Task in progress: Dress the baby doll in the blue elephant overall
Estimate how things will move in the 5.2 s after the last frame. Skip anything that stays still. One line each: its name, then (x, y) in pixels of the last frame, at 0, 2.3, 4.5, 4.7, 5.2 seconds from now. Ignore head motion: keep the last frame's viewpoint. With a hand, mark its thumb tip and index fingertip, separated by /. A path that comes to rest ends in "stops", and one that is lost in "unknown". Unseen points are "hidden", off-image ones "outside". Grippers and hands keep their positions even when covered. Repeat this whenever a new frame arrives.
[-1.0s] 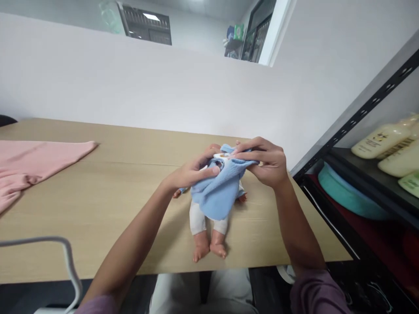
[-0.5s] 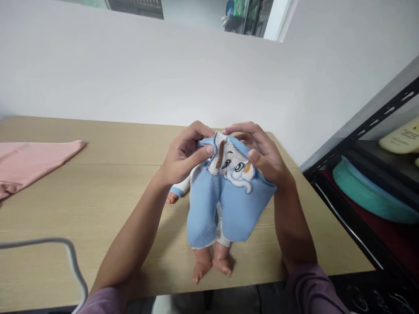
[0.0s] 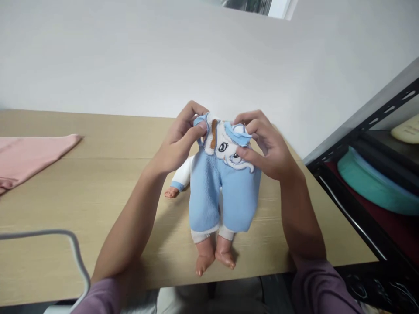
blue elephant overall: (224, 173) (221, 161) (225, 157) (235, 170) (228, 247)
left hand: (209, 125)/(207, 127) (210, 160)/(206, 141) unknown
right hand: (234, 152)/(243, 147) (224, 162)/(221, 150) (229, 180)/(220, 143) (235, 170)/(233, 148) (225, 239)/(224, 230)

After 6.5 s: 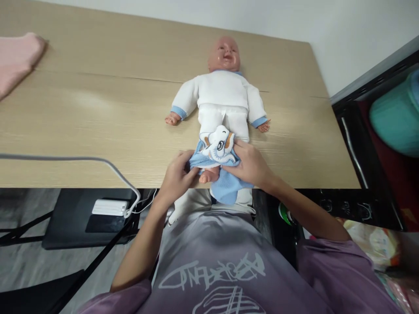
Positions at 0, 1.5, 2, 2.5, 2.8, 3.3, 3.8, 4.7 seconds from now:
blue elephant overall: (220, 160) (231, 148) (234, 150) (234, 147) (238, 142) (240, 142) (243, 160) (241, 161)
left hand: (199, 164)/(202, 156) (235, 140)/(238, 134) (239, 140)/(242, 140) (237, 142)/(234, 145) (223, 154)/(235, 148) (231, 155)/(238, 147) (238, 161)/(230, 154) (238, 159)/(242, 153)
right hand: (222, 164)/(218, 152) (244, 162)/(247, 166) (252, 163)/(246, 160) (254, 152)/(243, 157) (264, 150)/(249, 153) (253, 146)/(248, 136) (242, 174)/(243, 167) (249, 170)/(254, 164)

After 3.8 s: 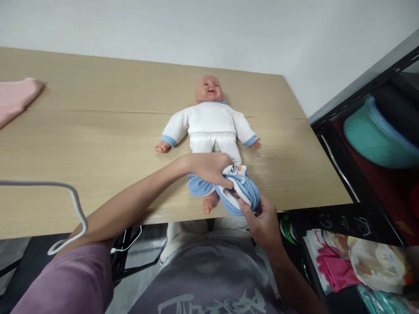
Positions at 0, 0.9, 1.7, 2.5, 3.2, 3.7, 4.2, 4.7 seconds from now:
blue elephant overall: (236, 188) (233, 188) (230, 176) (216, 165) (213, 153) (211, 152) (212, 148) (211, 146)
left hand: (230, 190)/(222, 183) (231, 187)/(234, 179) (223, 186)/(216, 181) (204, 166)/(200, 155) (200, 134)/(198, 135) (191, 132)/(187, 133) (199, 124)/(193, 128) (187, 118)/(185, 124)
right hand: (236, 202)/(237, 193) (243, 196)/(247, 189) (239, 182)/(240, 178) (234, 144)/(234, 143) (232, 131)/(234, 134) (231, 133)/(232, 137) (225, 123)/(228, 127) (235, 126)/(231, 126)

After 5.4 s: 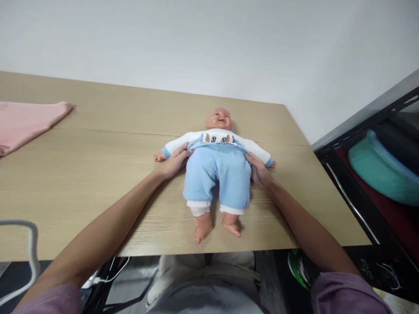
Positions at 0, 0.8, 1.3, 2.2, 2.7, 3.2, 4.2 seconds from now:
left hand: (196, 151)/(200, 149) (201, 163)/(198, 160) (199, 148)/(202, 144) (197, 144)/(196, 146) (195, 143)/(193, 146) (195, 151)/(195, 151) (182, 137)/(182, 142)
right hand: (244, 154)/(238, 152) (246, 160)/(247, 164) (246, 153)/(240, 152) (249, 147)/(248, 149) (240, 143)/(242, 139) (186, 146)/(179, 144) (199, 142)/(204, 144)

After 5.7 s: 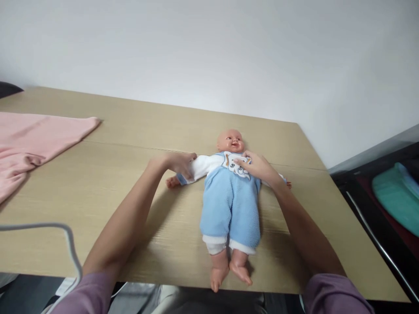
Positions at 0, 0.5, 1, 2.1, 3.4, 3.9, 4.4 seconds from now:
left hand: (191, 181)/(196, 162) (189, 164)/(191, 153) (258, 171)/(256, 167) (253, 164)/(253, 162) (244, 159)/(245, 158) (243, 159)/(246, 156) (239, 160)/(243, 155)
right hand: (235, 160)/(242, 163) (255, 171)/(258, 164) (278, 183)/(286, 172) (264, 169)/(268, 170) unknown

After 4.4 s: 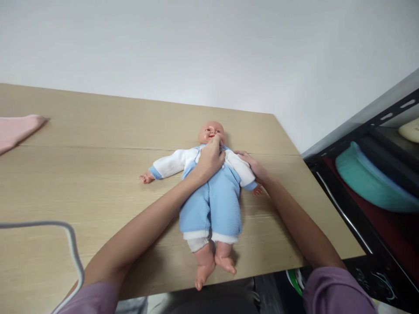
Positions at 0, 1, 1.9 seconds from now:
left hand: (219, 152)/(223, 147) (241, 166)/(235, 165) (242, 170)/(242, 154)
right hand: (238, 158)/(234, 156) (240, 169)/(240, 172) (257, 168)/(258, 159)

